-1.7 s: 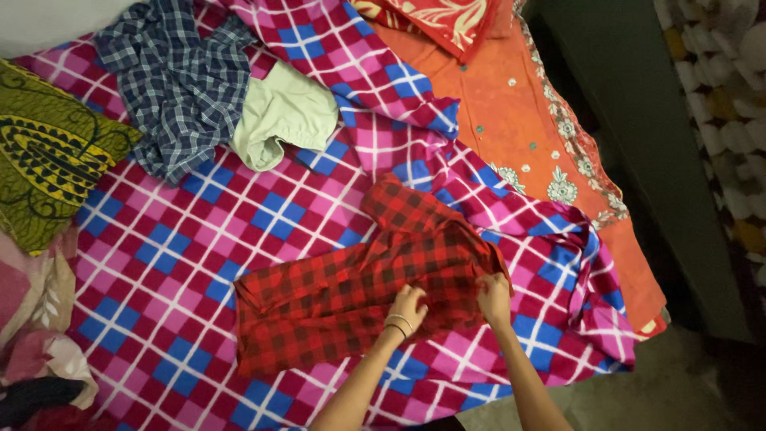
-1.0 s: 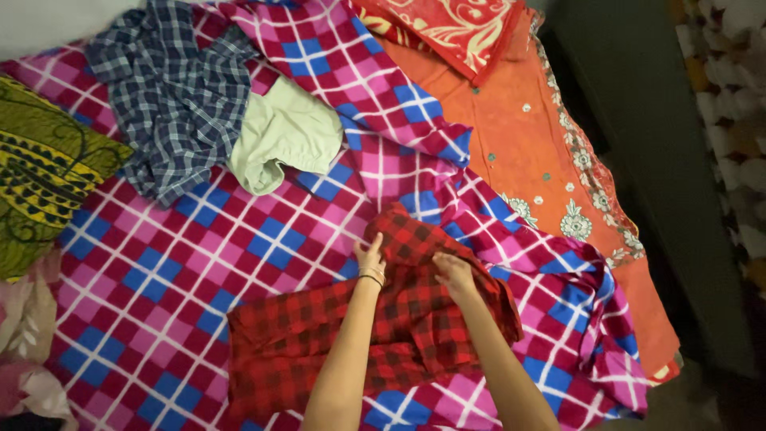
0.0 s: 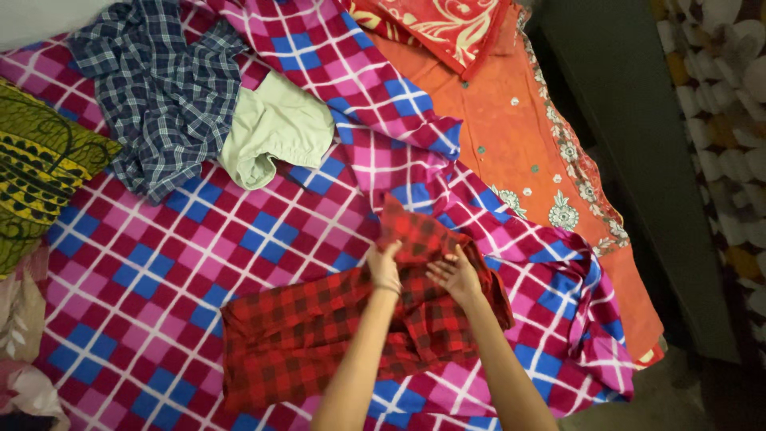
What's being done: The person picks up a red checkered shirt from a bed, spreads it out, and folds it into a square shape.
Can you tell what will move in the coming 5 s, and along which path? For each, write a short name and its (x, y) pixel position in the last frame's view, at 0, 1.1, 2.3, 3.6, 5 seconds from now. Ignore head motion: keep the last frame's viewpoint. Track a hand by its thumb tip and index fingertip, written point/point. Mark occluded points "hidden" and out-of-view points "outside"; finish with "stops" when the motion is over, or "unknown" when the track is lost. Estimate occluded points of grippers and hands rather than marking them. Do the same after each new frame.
left hand: (397, 241)/(382, 231) (457, 314)/(448, 297) (398, 262)/(399, 248) (427, 326)/(435, 305) (433, 306)/(435, 298)
right hand: (456, 248)/(447, 254) (465, 293)/(460, 295) (478, 234)/(484, 242) (477, 334)/(478, 329) (454, 344)/(454, 294)

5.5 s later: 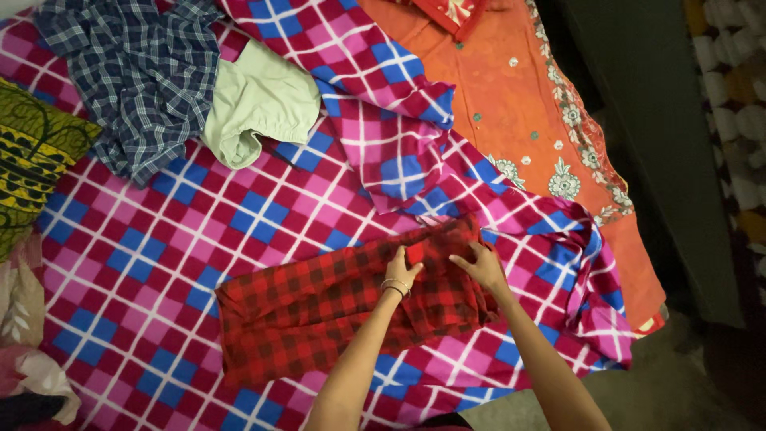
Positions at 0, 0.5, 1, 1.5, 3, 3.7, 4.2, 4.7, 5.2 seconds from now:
red checkered shirt: (359, 302) (358, 304) (362, 308) (362, 308) (353, 297) (369, 293) (400, 291) (416, 286) (419, 288)
left hand: (423, 262)/(407, 245) (424, 269)/(419, 244) (400, 300)/(388, 272) (328, 315)/(306, 294) (249, 300)/(244, 302) (281, 310)/(273, 314) (342, 294)/(335, 290) (401, 305)/(385, 292) (350, 295)/(347, 282)
right hand: (457, 259)/(469, 253) (448, 259)/(460, 239) (423, 288)/(434, 258) (345, 323)/(349, 289) (272, 315)/(280, 282) (288, 306)/(298, 279) (362, 291)/(356, 280) (381, 285)/(381, 264) (396, 278)/(395, 259)

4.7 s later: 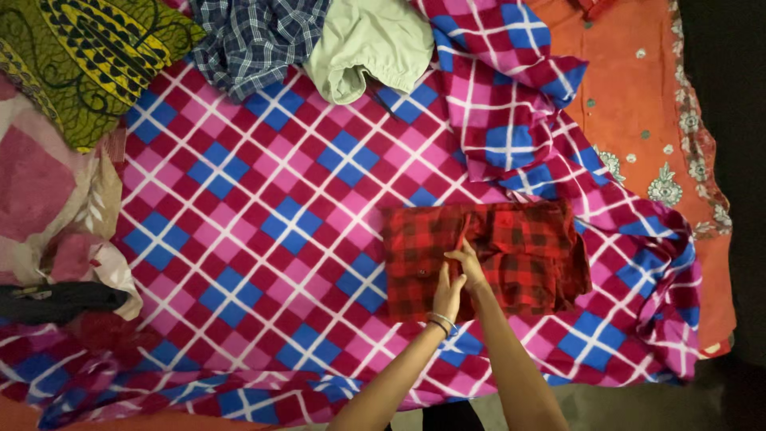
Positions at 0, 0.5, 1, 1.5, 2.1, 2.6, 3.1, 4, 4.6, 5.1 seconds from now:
red checkered shirt: (485, 260) (493, 262) (489, 259) (489, 259) (484, 269) (506, 273) (502, 274) (510, 268) (506, 263) (504, 263)
left hand: (463, 275)/(445, 260) (416, 255)/(415, 241) (423, 250)/(405, 218) (420, 284)/(397, 257) (412, 277)/(397, 263) (496, 290)/(464, 253) (502, 342)/(506, 296) (451, 220)/(444, 204) (457, 220)/(438, 214) (495, 305)/(492, 269)
right hand: (447, 252)/(448, 231) (465, 247)/(470, 228) (436, 245)/(450, 217) (437, 287)/(456, 261) (432, 302)/(454, 274) (508, 287)/(479, 275) (523, 292)/(530, 266) (493, 256)/(513, 226) (477, 272)/(498, 241) (499, 288)/(519, 262)

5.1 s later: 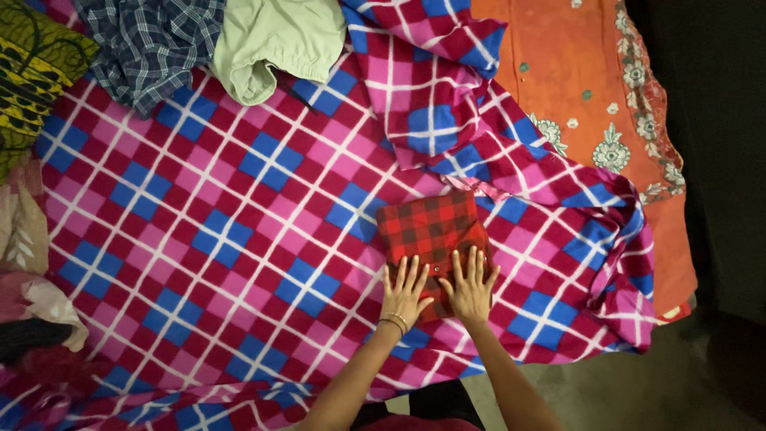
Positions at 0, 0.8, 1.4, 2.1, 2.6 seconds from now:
red checkered shirt: (436, 255) (429, 245) (411, 260) (403, 349) (473, 409)
left hand: (434, 298)/(426, 262) (444, 309)/(437, 262) (386, 289)/(394, 268) (321, 386)/(354, 369) (381, 426)/(408, 384)
right hand: (439, 279)/(456, 250) (457, 275)/(465, 254) (446, 274)/(463, 256) (486, 353)/(473, 327) outside/(582, 413)

